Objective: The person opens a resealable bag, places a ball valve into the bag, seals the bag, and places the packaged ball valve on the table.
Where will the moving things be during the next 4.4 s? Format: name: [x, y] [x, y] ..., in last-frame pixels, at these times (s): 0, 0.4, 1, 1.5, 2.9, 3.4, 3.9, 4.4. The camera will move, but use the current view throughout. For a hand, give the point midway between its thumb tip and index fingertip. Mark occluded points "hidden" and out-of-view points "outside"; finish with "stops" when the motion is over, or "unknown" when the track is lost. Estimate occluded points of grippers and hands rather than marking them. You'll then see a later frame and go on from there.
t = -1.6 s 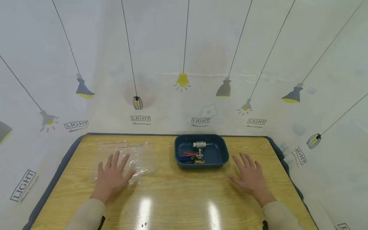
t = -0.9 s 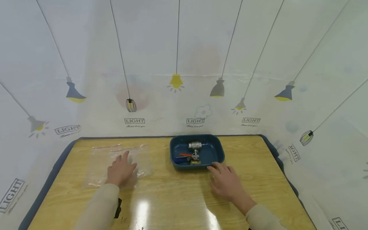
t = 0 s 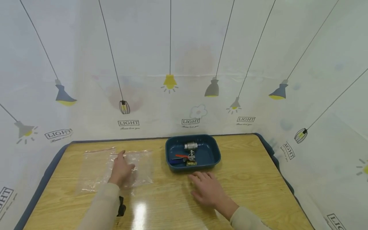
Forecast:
clear resealable plastic bag: [138, 168] [146, 168] [144, 174] [148, 179] [160, 190] [161, 190] stops
left hand: [132, 156] [139, 152] [149, 155] [153, 161] [170, 175] [171, 174] stops
right hand: [190, 180] [188, 180] [186, 179] [184, 175] [175, 178] stops

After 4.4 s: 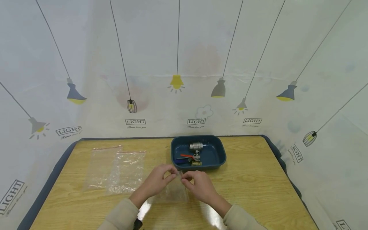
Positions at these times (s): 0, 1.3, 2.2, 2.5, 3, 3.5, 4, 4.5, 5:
clear resealable plastic bag: [169, 188] [171, 188] [169, 182] [169, 181] [169, 179] [169, 177] [171, 173] stops

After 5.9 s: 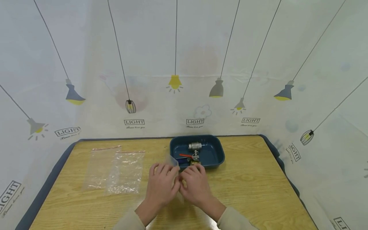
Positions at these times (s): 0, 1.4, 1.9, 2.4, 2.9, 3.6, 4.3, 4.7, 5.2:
clear resealable plastic bag: [173, 175] [173, 189] [174, 188] [175, 187] [175, 187] [175, 185] [175, 181] [172, 178] [172, 176]
left hand: [179, 170] [175, 174] [174, 172] [173, 171] [173, 170] [172, 170] [175, 166] [175, 174] [174, 179]
right hand: [180, 177] [179, 179] [183, 180] [184, 179] [184, 181] [188, 183] [188, 182] [186, 182] [185, 180]

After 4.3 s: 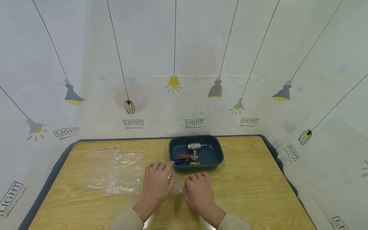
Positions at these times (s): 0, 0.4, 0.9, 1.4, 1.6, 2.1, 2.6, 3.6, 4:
left hand: [174, 166] [174, 174] [173, 179] [172, 171] [170, 172] [169, 173] [170, 170] stops
right hand: [187, 182] [185, 182] [184, 179] [181, 176] [183, 177] [188, 176] [185, 177] [192, 154] [194, 155]

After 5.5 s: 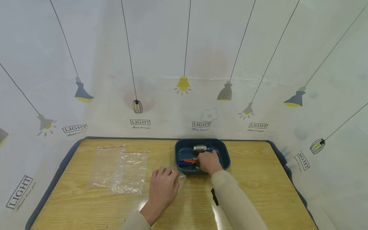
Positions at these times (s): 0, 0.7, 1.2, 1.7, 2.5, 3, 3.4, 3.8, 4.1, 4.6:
ball valve with red handle: [195, 164] [196, 158] [195, 159] [194, 168] [190, 170] [187, 172] [184, 174] [180, 182] [179, 185] [178, 190]
left hand: [178, 174] [176, 172] [176, 170] [176, 170] [179, 168] [179, 167] stops
right hand: [202, 163] [201, 156] [195, 158] [191, 167] [186, 167] [184, 170] [182, 174] [182, 180] stops

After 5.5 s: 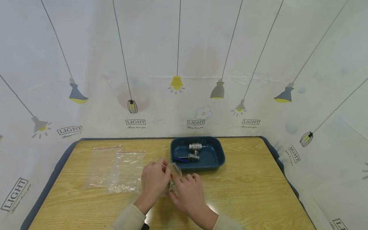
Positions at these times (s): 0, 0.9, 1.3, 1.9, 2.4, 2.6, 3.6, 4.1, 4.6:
clear resealable plastic bag: [171, 180] [167, 187] [170, 188] [176, 190] [178, 189] [179, 188] [177, 184] stops
ball valve with red handle: [171, 185] [169, 190] [173, 191] [179, 194] [178, 193] [178, 192] [180, 190] stops
left hand: [169, 164] [163, 163] [164, 174] [166, 180] [167, 177] [168, 175] [169, 169] stops
right hand: [173, 183] [179, 180] [181, 178] [185, 178] [191, 170] [192, 170] [176, 169] [173, 167] [173, 168]

